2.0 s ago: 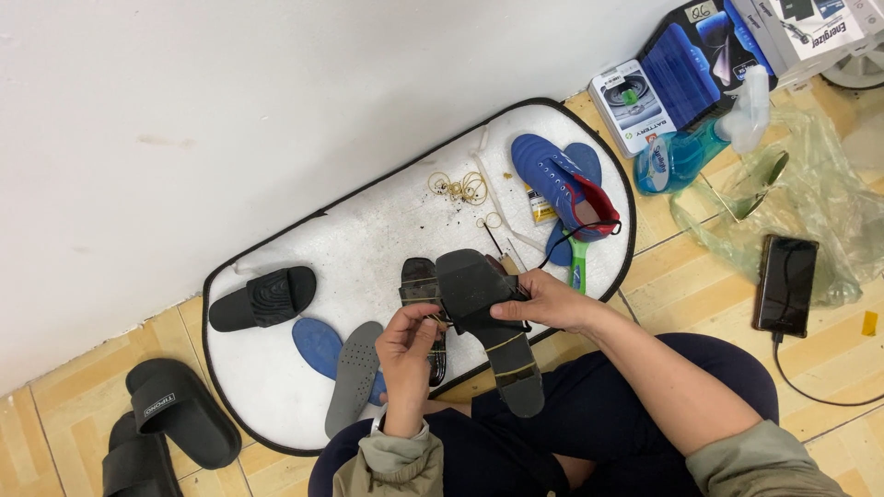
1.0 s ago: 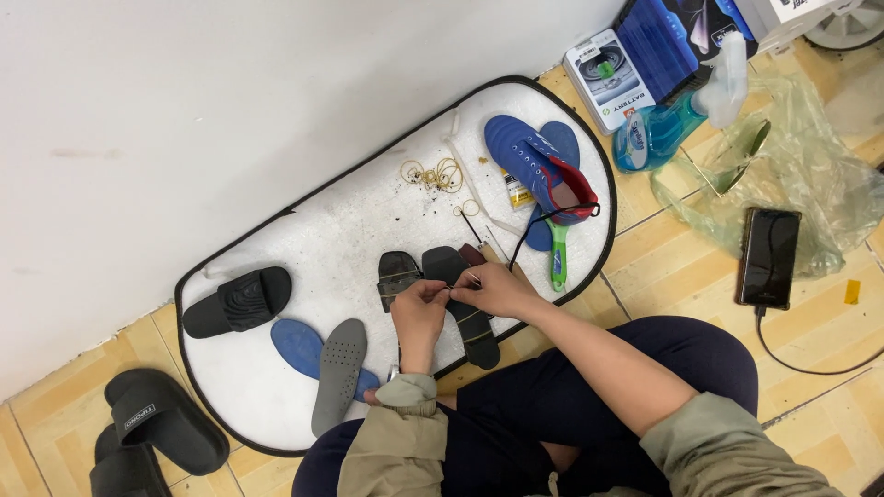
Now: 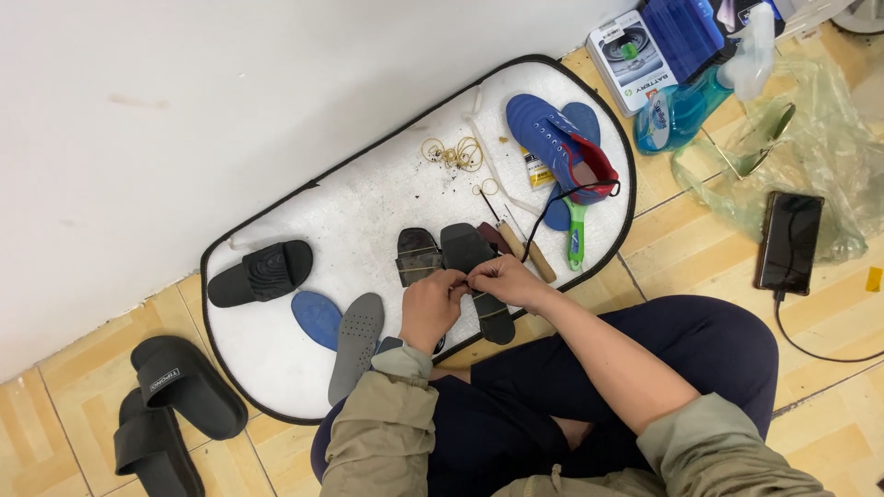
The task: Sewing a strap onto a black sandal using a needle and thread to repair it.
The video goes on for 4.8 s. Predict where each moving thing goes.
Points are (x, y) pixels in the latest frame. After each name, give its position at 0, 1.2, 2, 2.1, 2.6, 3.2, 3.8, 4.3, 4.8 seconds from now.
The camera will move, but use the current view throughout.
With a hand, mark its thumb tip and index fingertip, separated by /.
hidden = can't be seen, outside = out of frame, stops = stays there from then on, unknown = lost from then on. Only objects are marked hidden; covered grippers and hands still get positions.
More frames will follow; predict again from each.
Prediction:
black shoelace: (524, 257) (524, 256) (527, 256) (525, 255) (525, 253) (442, 272) (444, 294) (456, 306) (507, 291)
left hand: (460, 288)/(464, 279) (453, 278)/(454, 274) (411, 278)/(440, 281) (417, 282)/(441, 277) (439, 332)/(438, 350) (372, 348)/(390, 320) (434, 285)/(450, 266) (452, 288)/(461, 286) (417, 324)/(419, 332)
right hand: (476, 278)/(466, 286) (473, 277)/(473, 290) (473, 282)/(475, 289) (473, 283)/(474, 291) (469, 260)/(461, 261) (456, 259)/(445, 263) (456, 285)/(443, 284) (479, 301)/(465, 296) (539, 233)/(533, 221)

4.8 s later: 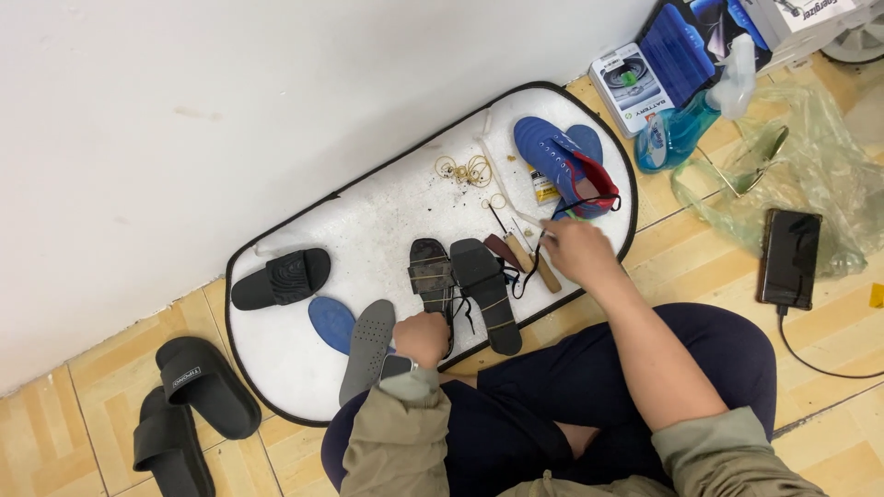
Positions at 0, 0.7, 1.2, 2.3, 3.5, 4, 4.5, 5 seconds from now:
black sandal with flat sole and rubber bands: (486, 293) (486, 293) (501, 292) (468, 272) (472, 252) (476, 245) (481, 239) (460, 267)
black shoelace: (519, 287) (540, 296) (540, 296) (511, 248) (441, 276) (443, 273) (420, 272) (542, 240)
left hand: (430, 332)/(432, 340) (484, 307)/(461, 298) (496, 302)/(471, 307) (469, 289)/(467, 279) (426, 284)/(432, 270) (433, 296)/(429, 292) (358, 306)/(375, 297) (480, 289)/(476, 280)
right hand: (548, 241)/(542, 230) (516, 267)/(516, 268) (521, 263)/(531, 262) (520, 246)/(507, 228) (502, 255)/(500, 257) (503, 245)/(500, 244) (511, 240)/(506, 236) (493, 271)/(490, 266)

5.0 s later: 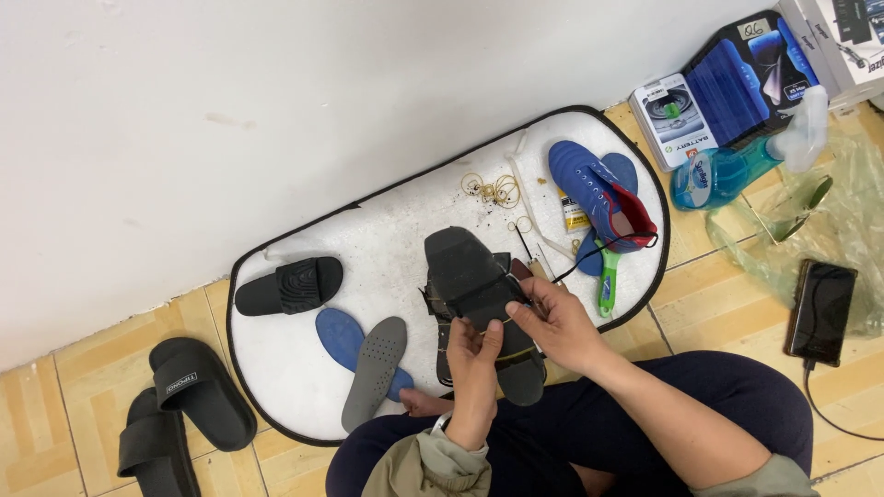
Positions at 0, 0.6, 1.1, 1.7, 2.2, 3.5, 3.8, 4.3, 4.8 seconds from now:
black sandal with flat sole and rubber bands: (481, 306) (461, 293) (455, 289) (456, 290) (482, 295) (480, 312) (474, 310) stops
black shoelace: (559, 276) (506, 293) (541, 295) (503, 358) (611, 314) (611, 314) (521, 325) (510, 350) (522, 358)
left hand: (496, 325)/(490, 315) (483, 318)/(484, 310) (477, 321)/(478, 314) (477, 314)/(479, 313) (499, 323)/(502, 314) (505, 345)/(495, 352) (501, 346)/(495, 352) (497, 349)/(488, 361) (509, 346)/(492, 356)
right hand: (512, 310)/(508, 303) (519, 307)/(509, 314) (508, 335)/(507, 332) (521, 360)/(518, 359) (509, 318)/(509, 323) (516, 334)/(515, 335) (527, 338)/(529, 335) (519, 355)/(522, 359) (519, 361)/(526, 373)

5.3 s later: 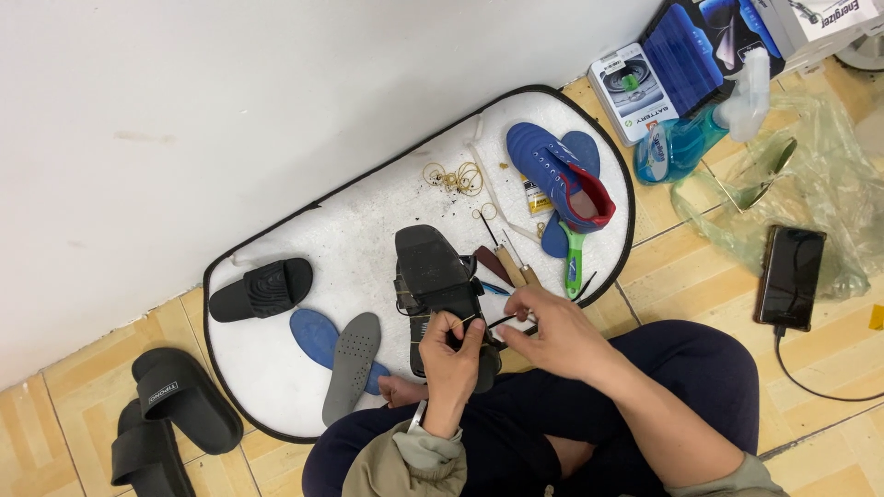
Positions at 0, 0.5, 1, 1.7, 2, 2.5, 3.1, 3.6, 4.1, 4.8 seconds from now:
black sandal with flat sole and rubber bands: (446, 297) (423, 293) (429, 296) (440, 290) (445, 291) (448, 293) (444, 295) (453, 298) (459, 303) (453, 306)
black shoelace: (506, 319) (534, 313) (600, 264) stops
small metal snips: hidden hidden hidden (494, 302) (498, 304) (498, 308) (484, 316) (492, 323) (492, 324) (509, 294)
left hand: (478, 324)/(462, 343) (455, 310)/(439, 335) (460, 323)/(443, 340) (472, 323)/(463, 336) (476, 323)/(468, 334) (477, 325)/(469, 336) (474, 330)/(465, 339) (475, 328)/(465, 346) (472, 328)/(466, 343) (476, 327)/(467, 350)
right hand: (504, 333)/(512, 314) (524, 259)/(516, 260) (521, 244)/(504, 220) (523, 304)/(492, 278) (525, 309)/(496, 283) (520, 315)/(498, 290) (506, 311)/(504, 314) (508, 311)/(514, 320) (513, 317)/(518, 319) (489, 320)/(490, 295)

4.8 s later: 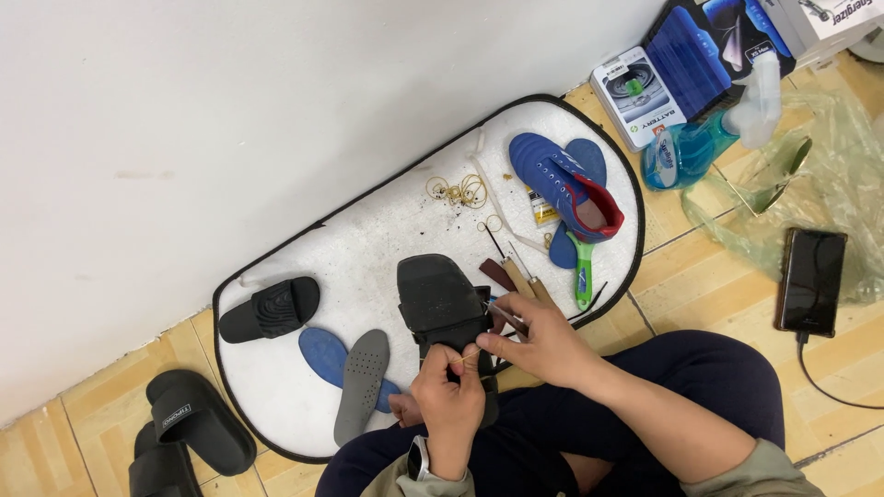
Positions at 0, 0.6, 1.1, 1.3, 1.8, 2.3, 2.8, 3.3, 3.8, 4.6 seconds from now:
small metal snips: (506, 316) (502, 321) (501, 322) (501, 319) (509, 323) (502, 336) (495, 334) (490, 334) stops
left hand: (472, 350)/(463, 374) (476, 352)/(464, 374) (480, 352)/(468, 369) (482, 360)/(473, 364) (479, 353)/(472, 370) (469, 346)/(462, 367) (464, 344)/(459, 361) (466, 344)/(460, 358) (469, 345)/(463, 359) (455, 345)/(454, 371)
right hand: (485, 344)/(486, 316) (490, 345)/(502, 347) (493, 351)/(508, 350) (494, 342)/(507, 344) (497, 346)/(502, 344) (525, 333)/(529, 333) (510, 335)/(517, 329) (508, 333)/(514, 328) (500, 328)/(507, 331) (509, 333)/(511, 333)

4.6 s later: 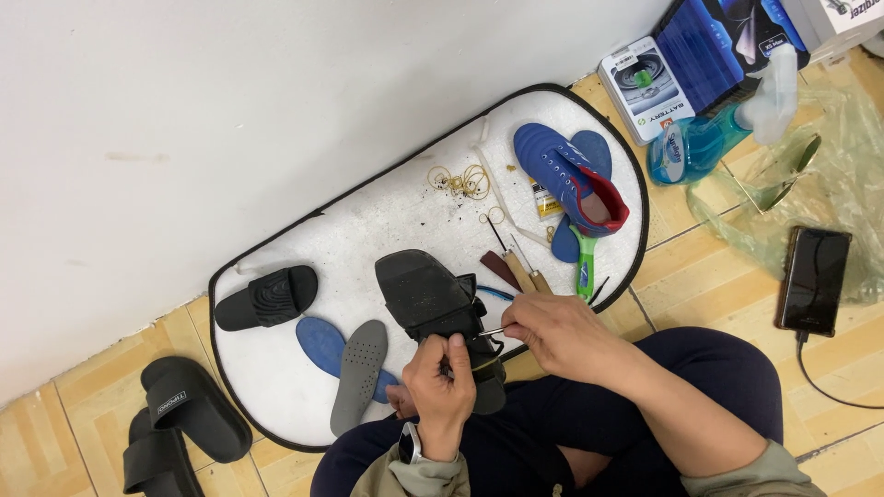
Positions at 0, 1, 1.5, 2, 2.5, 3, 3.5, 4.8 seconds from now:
left hand: (457, 340)/(455, 365) (453, 340)/(457, 351) (454, 361)/(465, 357) (454, 361)/(465, 353) (458, 363)/(466, 357) (450, 357)/(460, 353) (454, 357)/(464, 350) (459, 351)/(468, 347)
right hand: (513, 328)/(515, 328) (492, 346)/(496, 338) (501, 343)/(503, 342) (492, 346)/(496, 339) (496, 335)/(500, 332) (497, 337)/(499, 331) (488, 347)/(492, 338) (499, 333)/(499, 322)

